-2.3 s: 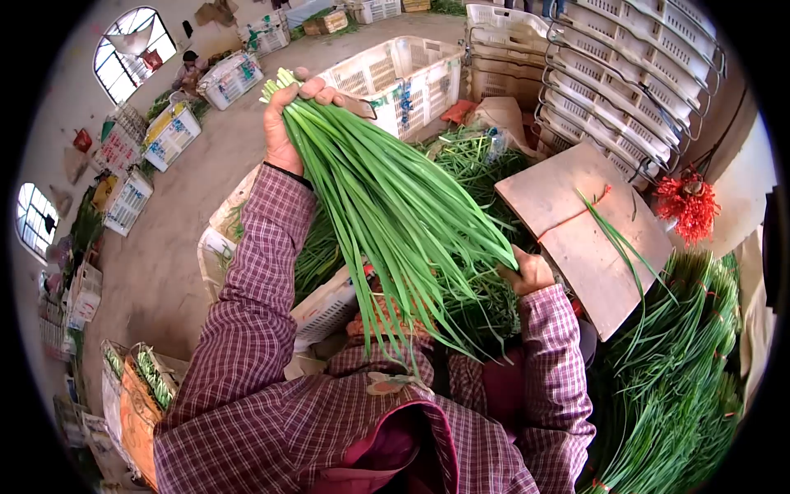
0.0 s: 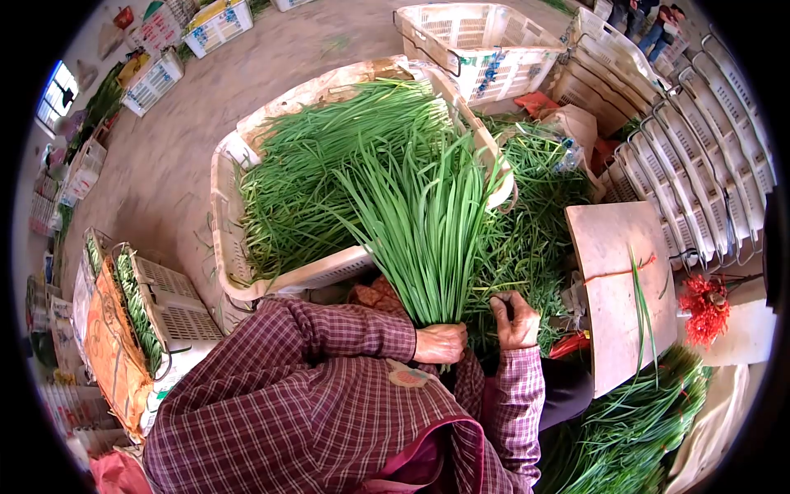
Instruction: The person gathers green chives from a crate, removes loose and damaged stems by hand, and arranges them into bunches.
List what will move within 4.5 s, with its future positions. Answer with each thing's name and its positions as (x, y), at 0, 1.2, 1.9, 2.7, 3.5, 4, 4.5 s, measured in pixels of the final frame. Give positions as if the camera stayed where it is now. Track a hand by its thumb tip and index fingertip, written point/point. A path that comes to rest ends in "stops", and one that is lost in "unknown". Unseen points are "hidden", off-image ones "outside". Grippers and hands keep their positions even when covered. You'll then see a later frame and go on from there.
bunch of green chives: (426, 245) (413, 242) (589, 323) (741, 343) (640, 294) (644, 334) (644, 334)
left hand: (453, 342)/(449, 341) (447, 353)/(444, 349) (573, 311)/(580, 303) (755, 317)/(755, 309) (496, 151)/(479, 115) (425, 131)/(418, 104) (397, 109)/(388, 91)
right hand: (496, 300)/(500, 300) (479, 168)/(467, 170) (590, 322)/(607, 278) (711, 353)/(751, 332) (629, 306)/(661, 288) (512, 202)/(528, 178) (431, 128)/(460, 120)

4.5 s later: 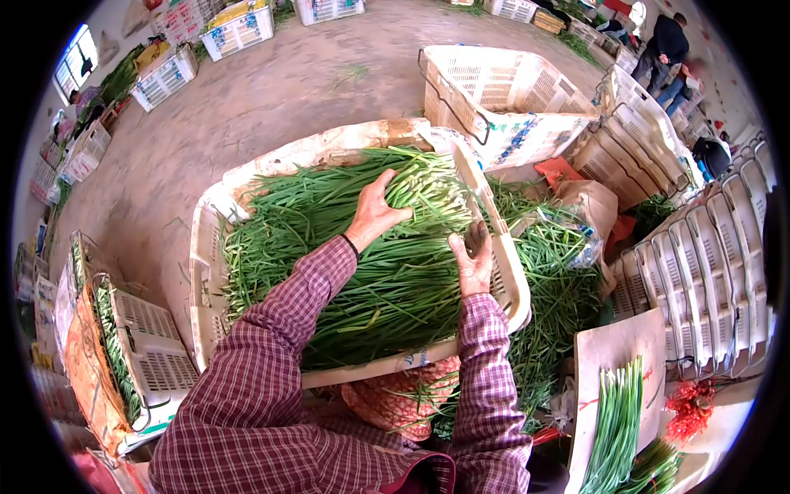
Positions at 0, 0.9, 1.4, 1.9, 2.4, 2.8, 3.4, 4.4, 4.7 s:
bunch of green chives: (370, 207) (371, 226) (613, 266) (506, 484) (473, 408) (439, 399) (465, 417) (454, 397) (456, 400)
left hand: (410, 208)/(402, 179) (415, 256)/(415, 182) (355, 289)/(372, 252) (524, 451)/(565, 369) (435, 433)/(449, 411) (426, 401)/(443, 388) (436, 460)/(455, 435) (383, 452)/(406, 435) (383, 456)/(411, 435)
right hand: (448, 238)/(482, 222) (441, 207)/(459, 194) (742, 325)/(751, 290) (680, 435)/(693, 390) (564, 367)/(535, 336) (410, 444)/(482, 417) (517, 450)/(544, 428) (535, 454)/(584, 402) (525, 441)/(524, 425)

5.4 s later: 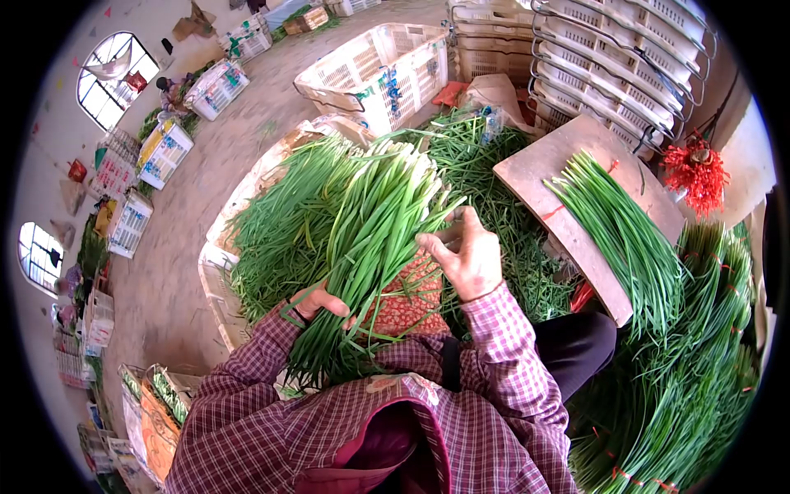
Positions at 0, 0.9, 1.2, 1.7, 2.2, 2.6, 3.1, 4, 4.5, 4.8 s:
bunch of green chives: (370, 241) (368, 244) (358, 244) (362, 243) (363, 239) (383, 244) (375, 249) (389, 256) (380, 243) (372, 235)
left hand: (341, 311)/(364, 296) (339, 314)/(363, 289) (325, 316)/(357, 300) (320, 319)/(355, 305) (323, 314)/(346, 270) (338, 313)/(358, 266) (339, 302)/(351, 270) (349, 302)/(361, 270) (349, 283)/(350, 243) (348, 272)/(340, 228)
right hand: (427, 235)/(453, 218) (446, 215)/(452, 203) (534, 195)/(543, 193) (445, 226)/(446, 223) (530, 209)/(536, 193) (448, 193)/(467, 140) (547, 181)/(552, 176) (490, 201)/(498, 197) (463, 224)/(475, 229) (495, 217)/(499, 226)

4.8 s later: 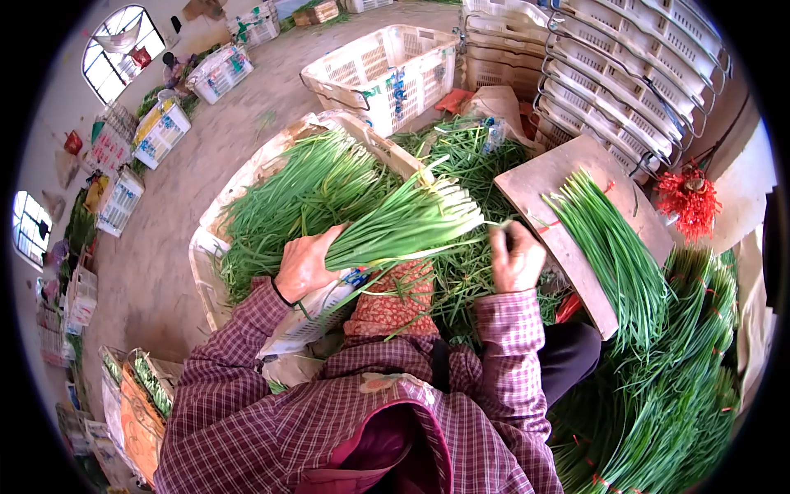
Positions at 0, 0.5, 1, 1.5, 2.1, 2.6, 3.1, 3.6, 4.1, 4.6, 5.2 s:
bunch of green chives: (377, 235) (363, 251) (358, 254) (364, 258) (367, 263) (368, 273) (373, 282) (372, 283) (368, 283) stops
left hand: (349, 269)/(345, 224) (344, 273)/(345, 231) (337, 273)/(344, 230) (330, 270)/(351, 233) (324, 258)/(359, 236) (333, 264)/(366, 247) (344, 266)/(374, 259) (334, 266)/(369, 259) unknown
right hand: (498, 227)/(500, 235) (435, 234)/(455, 239) (509, 233)/(515, 227) (451, 237)/(463, 242) (432, 250)/(457, 253) (512, 236)/(513, 233) (435, 263)/(440, 258) (533, 241)/(540, 244) (434, 273)/(451, 277) (502, 262)/(506, 254) (432, 245)/(432, 245)

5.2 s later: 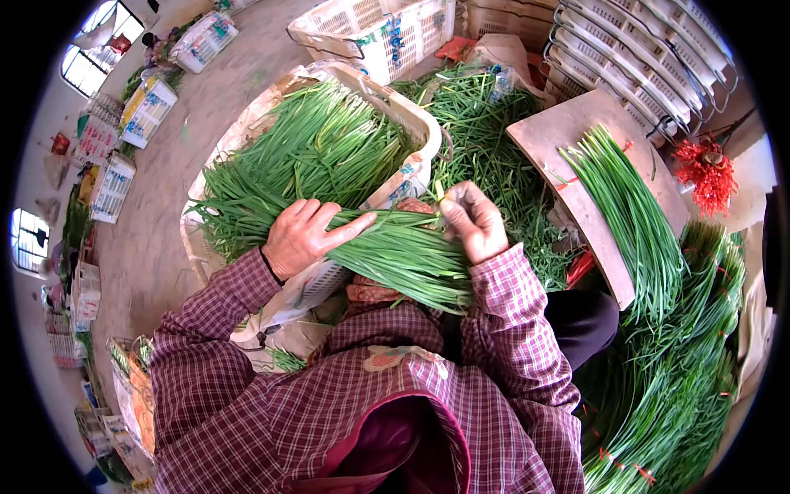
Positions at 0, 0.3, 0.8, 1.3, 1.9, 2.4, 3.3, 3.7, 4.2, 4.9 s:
bunch of green chives: (368, 245) (367, 236) (372, 238) (374, 237) (370, 225) (369, 223) (354, 213) (354, 213) (355, 211) (373, 228)
left hand: (332, 228)/(372, 216) (323, 220)/(363, 204) (322, 227)/(356, 208) (323, 229)/(358, 209) (308, 225)/(351, 196) (309, 224)/(351, 194) (293, 221)/(331, 185) (296, 222)/(337, 184) (299, 224)/(334, 182) (357, 250)/(360, 200)
right hand: (443, 203)/(443, 203) (576, 184)/(566, 181) (513, 232)/(512, 225) (500, 232)/(497, 233) (476, 241)/(476, 235) (458, 232)/(465, 234) (448, 239)/(464, 242) (472, 227)/(482, 232) (471, 230)/(475, 223) (483, 211)/(491, 209)

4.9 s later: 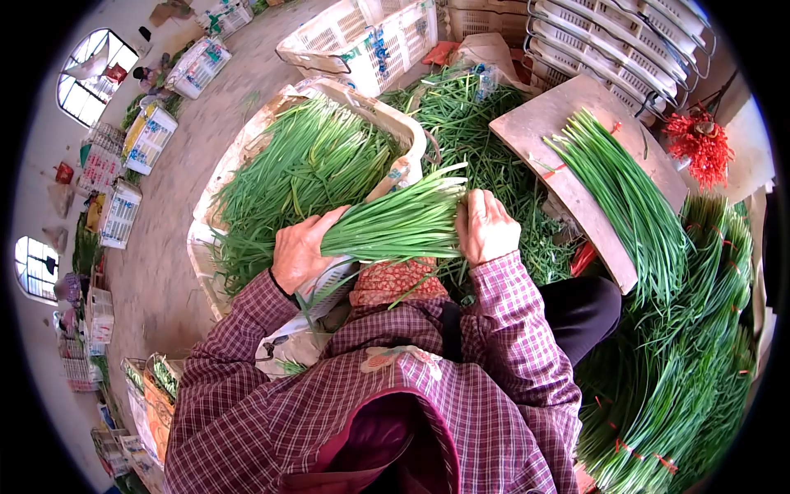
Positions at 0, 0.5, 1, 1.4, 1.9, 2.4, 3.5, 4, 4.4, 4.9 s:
bunch of green chives: (360, 231) (331, 208) (354, 215) (352, 206) (456, 203) (492, 260) (472, 269) (463, 268) (347, 236) (381, 246)
left hand: (348, 253)/(346, 206) (314, 270)/(320, 237) (326, 282)/(341, 246) (331, 283)/(353, 251) (444, 280)/(448, 235) (432, 298)/(445, 239) (509, 209)/(499, 157) (466, 169)/(467, 162) (288, 118)/(297, 108) (358, 138)/(363, 125)
right hand: (465, 205)/(472, 203) (571, 227)/(575, 225) (468, 195)/(470, 187) (486, 225)/(505, 193) (533, 157)/(502, 141) (566, 200)/(524, 171) (501, 180)/(504, 165) (518, 175)/(517, 173) (668, 195)/(665, 192) (388, 210)/(403, 181)

